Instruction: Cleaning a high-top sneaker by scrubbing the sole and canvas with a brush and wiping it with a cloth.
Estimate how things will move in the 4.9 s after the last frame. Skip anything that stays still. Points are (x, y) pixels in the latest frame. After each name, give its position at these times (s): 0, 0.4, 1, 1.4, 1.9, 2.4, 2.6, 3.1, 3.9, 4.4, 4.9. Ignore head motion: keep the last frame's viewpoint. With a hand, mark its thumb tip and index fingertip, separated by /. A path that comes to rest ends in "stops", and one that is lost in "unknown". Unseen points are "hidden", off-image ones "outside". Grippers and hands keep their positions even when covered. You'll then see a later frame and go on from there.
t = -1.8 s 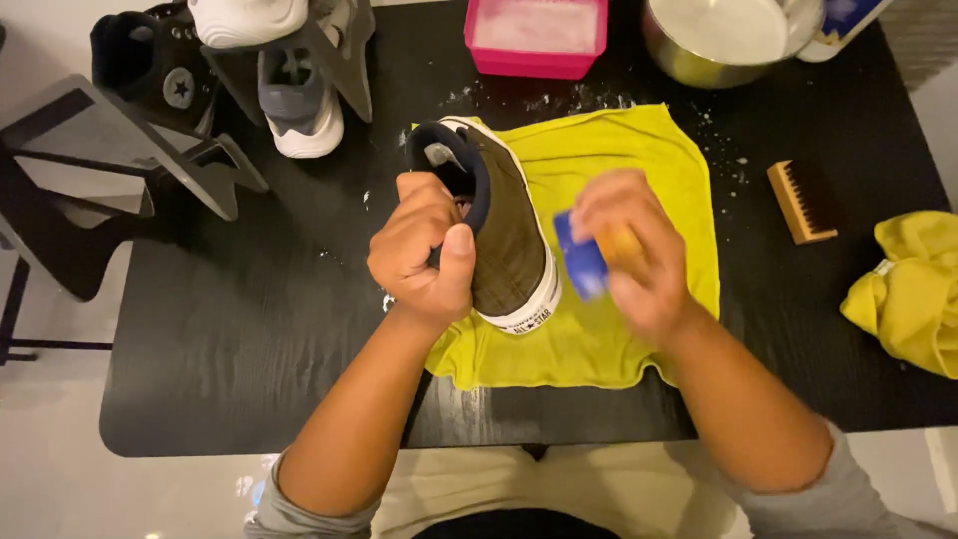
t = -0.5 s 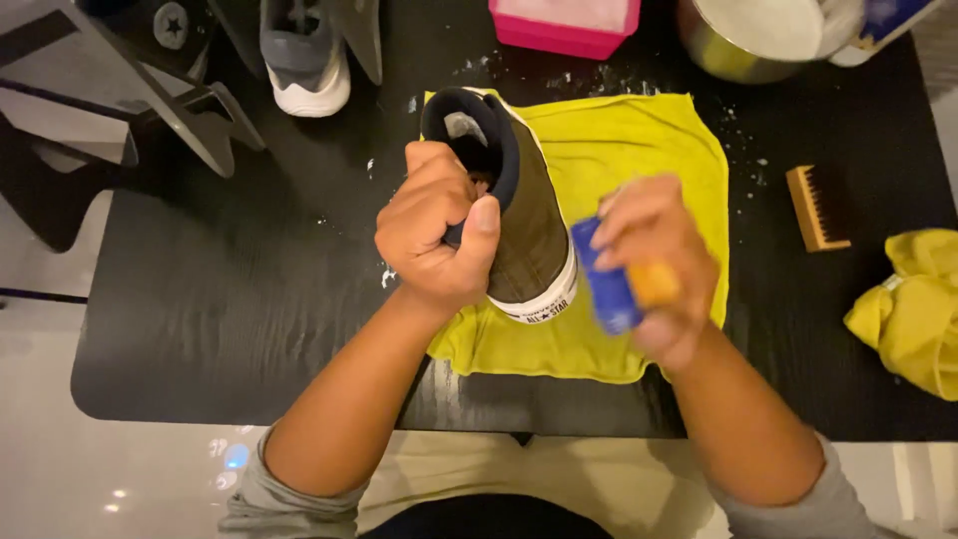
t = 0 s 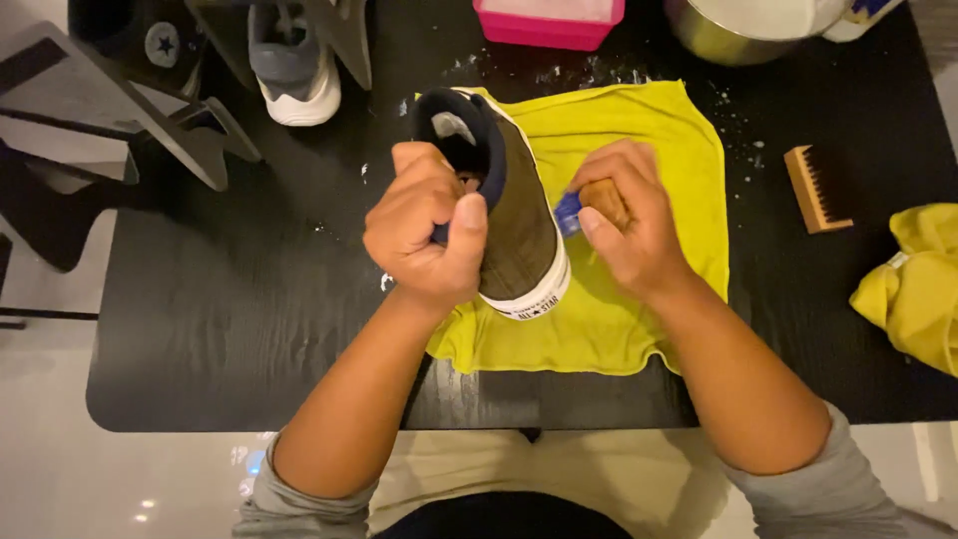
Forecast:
olive high-top sneaker: (501, 202) (510, 201) (487, 187) (493, 179) (497, 185) (531, 207) (531, 216) (522, 205) (515, 201) (506, 193) (497, 172)
wooden brush with blue bristles: (591, 207) (609, 192) (576, 308) (574, 297) (655, 230) (662, 261) (629, 205) (626, 226) (606, 258) (628, 193) (613, 204)
left hand: (477, 195)/(465, 238) (510, 192)/(486, 233) (502, 187)/(465, 226) (506, 180)/(466, 220) (480, 173)/(450, 224) (476, 241)/(456, 261) (466, 206)/(467, 244) (452, 176)/(449, 233) (448, 169)/(477, 195) (420, 168)/(447, 203) (407, 151)/(413, 200)
right hand: (582, 210)/(574, 195) (593, 190)/(595, 169) (521, 355)/(508, 344) (519, 368)/(500, 344) (621, 247)/(631, 211) (700, 313)/(643, 257) (633, 202)/(621, 190) (635, 211)/(612, 222) (590, 300)/(580, 238) (617, 195)/(617, 171) (635, 162)/(586, 160)

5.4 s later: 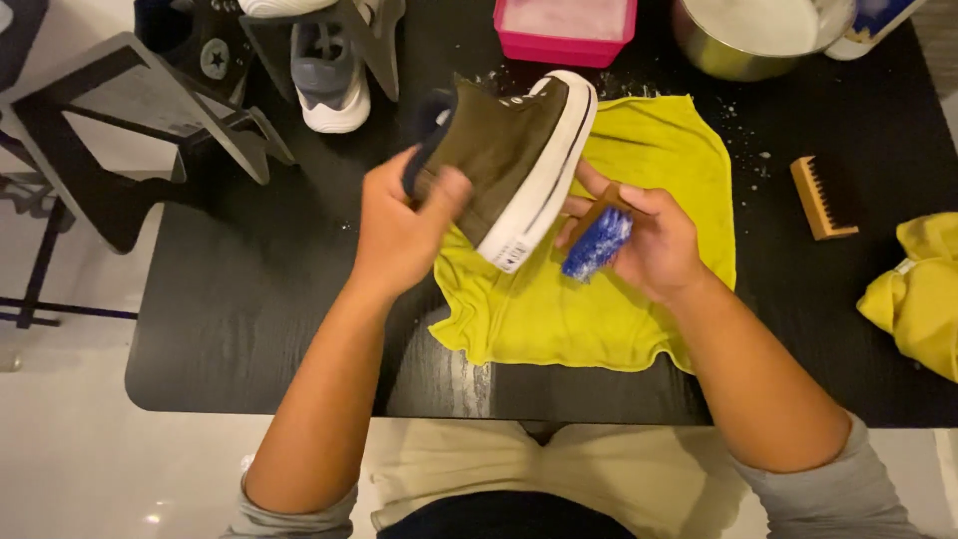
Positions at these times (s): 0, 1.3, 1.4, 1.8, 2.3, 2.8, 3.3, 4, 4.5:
olive high-top sneaker: (506, 162) (496, 143) (492, 144) (498, 139) (499, 140) (495, 141) (484, 141) (490, 144) (493, 142)
wooden brush with blue bristles: (602, 235) (560, 270) (551, 276) (596, 230) (540, 268) (614, 223) (533, 273) (539, 288) (608, 214)
left hand: (470, 167)/(465, 198) (490, 172)/(457, 218) (491, 172)/(458, 219) (498, 163)/(446, 217) (506, 168)/(452, 218) (498, 164)/(462, 213) (484, 161)/(451, 208) (495, 169)/(448, 215) (495, 160)/(448, 210)
right hand: (625, 190)/(571, 175) (526, 319)/(529, 278) (527, 315)/(524, 279) (532, 262)/(546, 236) (499, 317)/(484, 317) (543, 259)/(538, 255) (496, 316)/(488, 325) (521, 325)/(498, 290) (556, 234)/(579, 198)

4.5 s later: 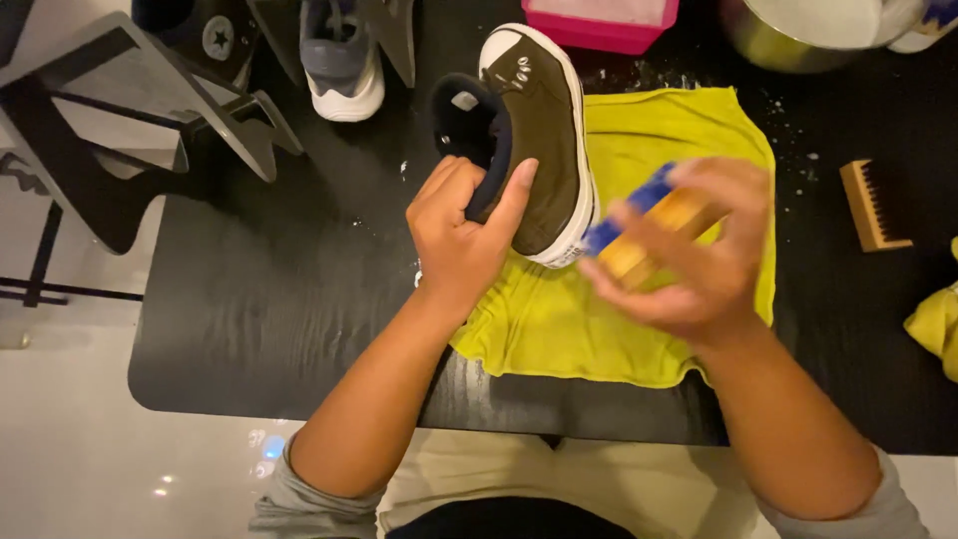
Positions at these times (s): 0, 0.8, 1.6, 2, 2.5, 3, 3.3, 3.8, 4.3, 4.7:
wooden brush with blue bristles: (650, 228) (564, 297) (630, 229) (635, 221) (566, 278) (641, 226) (623, 236) (586, 271) (621, 242) (634, 238)
left hand: (526, 164)/(472, 219) (522, 161)/(484, 218) (529, 168)/(492, 218) (539, 169)/(496, 214) (519, 153)/(486, 205) (526, 159)/(480, 212) (527, 161)/(473, 214) (522, 158)/(470, 214) (510, 158)/(467, 215) (490, 148)/(451, 214)
right hand: (587, 245)/(620, 211) (536, 356)/(520, 325) (580, 267)/(595, 209) (583, 251)/(602, 194) (530, 312)/(511, 314) (558, 260)/(631, 205) (549, 266)/(599, 217) (530, 312)/(537, 284) (544, 273)/(579, 246) (552, 259)/(584, 243)

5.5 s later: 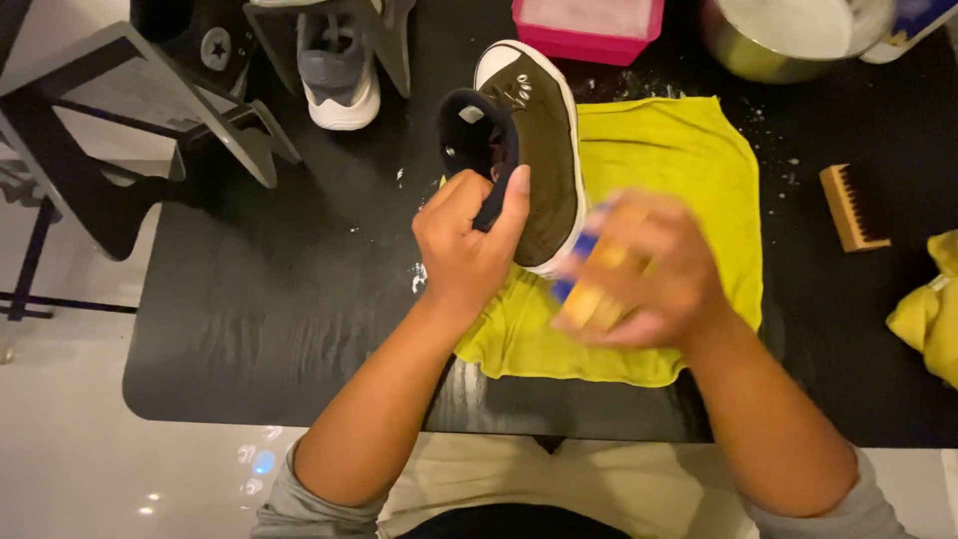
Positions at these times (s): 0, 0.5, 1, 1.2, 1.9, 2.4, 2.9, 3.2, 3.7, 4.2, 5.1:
olive high-top sneaker: (521, 156) (527, 164) (536, 173) (538, 178) (535, 173) (516, 155) (518, 150) (519, 148) (512, 153) (512, 156) (519, 168)
wooden brush with blue bristles: (596, 273) (634, 222) (615, 267) (627, 224) (626, 243) (586, 281) (636, 248) (638, 242) (548, 299) (665, 230) (604, 278)
left hand: (518, 175)/(471, 229) (515, 178)/(471, 230) (528, 191)/(485, 238) (532, 197)/(486, 244) (530, 187)/(500, 238) (510, 162)/(489, 224) (507, 162)/(465, 231) (512, 164)/(470, 231) (504, 164)/(465, 234) (501, 170)/(460, 238) (514, 176)/(487, 239)
right hand: (553, 322)/(562, 265) (596, 251)/(613, 174) (601, 310)/(580, 237) (612, 232)/(604, 182) (586, 287)/(612, 194) (537, 305)/(536, 290) (556, 267)/(587, 260) (561, 263)/(588, 255) (517, 335)/(487, 348) (579, 253)/(616, 233) (563, 342)/(565, 278)

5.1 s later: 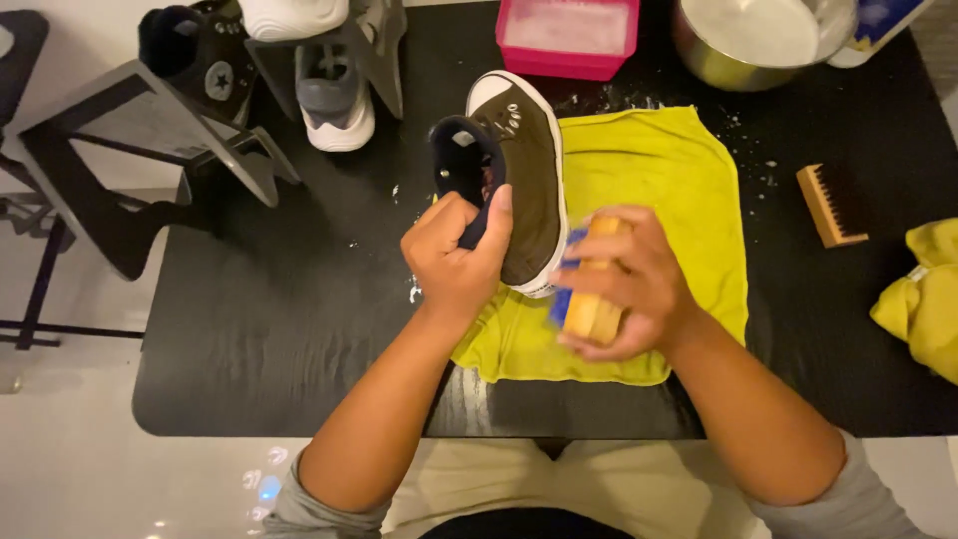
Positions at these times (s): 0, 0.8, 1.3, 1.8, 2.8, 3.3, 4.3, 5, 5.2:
olive high-top sneaker: (506, 180) (535, 201) (535, 201) (535, 201) (577, 161) (567, 156) (560, 158) stops
wooden brush with blue bristles: (590, 280) (650, 240) (648, 238) (648, 239) (717, 197) (672, 236) (702, 196) (682, 212) (667, 249)
left hand: (500, 187)/(478, 248) (514, 445)/(511, 366) unknown
right hand: (554, 343)/(554, 281) (637, 254)/(624, 211) (630, 258)/(623, 208) (630, 259)/(624, 211) (675, 241)/(707, 165) (624, 281)/(643, 228) (641, 253)/(669, 188) (639, 260)/(659, 206) (624, 292)/(643, 232)

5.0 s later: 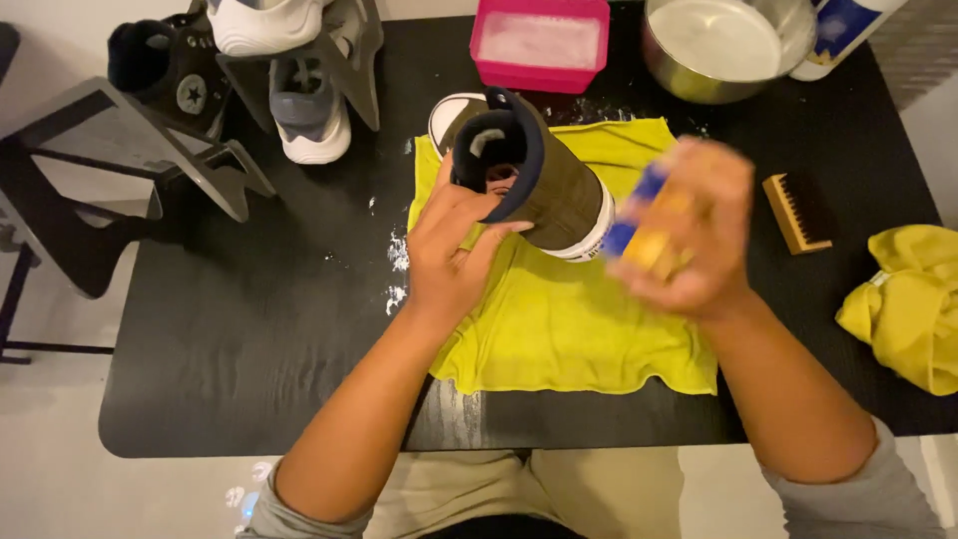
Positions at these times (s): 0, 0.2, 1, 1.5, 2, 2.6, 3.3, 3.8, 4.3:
olive high-top sneaker: (528, 177) (530, 177) (533, 178) (533, 173) (546, 188) (550, 196) stops
wooden brush with blue bristles: (650, 225) (635, 261) (614, 277) (676, 208) (693, 204) (656, 211) (665, 215) (666, 241) (667, 224)
left hand: (517, 211)/(519, 209) (515, 210)/(521, 210) (516, 211)/(521, 211) (521, 212)/(514, 208) (535, 216)/(529, 216) (539, 221)/(533, 218) stops
right hand: (609, 271)/(627, 218) (594, 303)/(611, 244) (567, 321)/(579, 282) (610, 262)/(644, 203) (678, 265)/(669, 190) (679, 229)/(636, 172) (695, 242)/(638, 179) (714, 278)/(638, 204) (698, 231)/(638, 186)

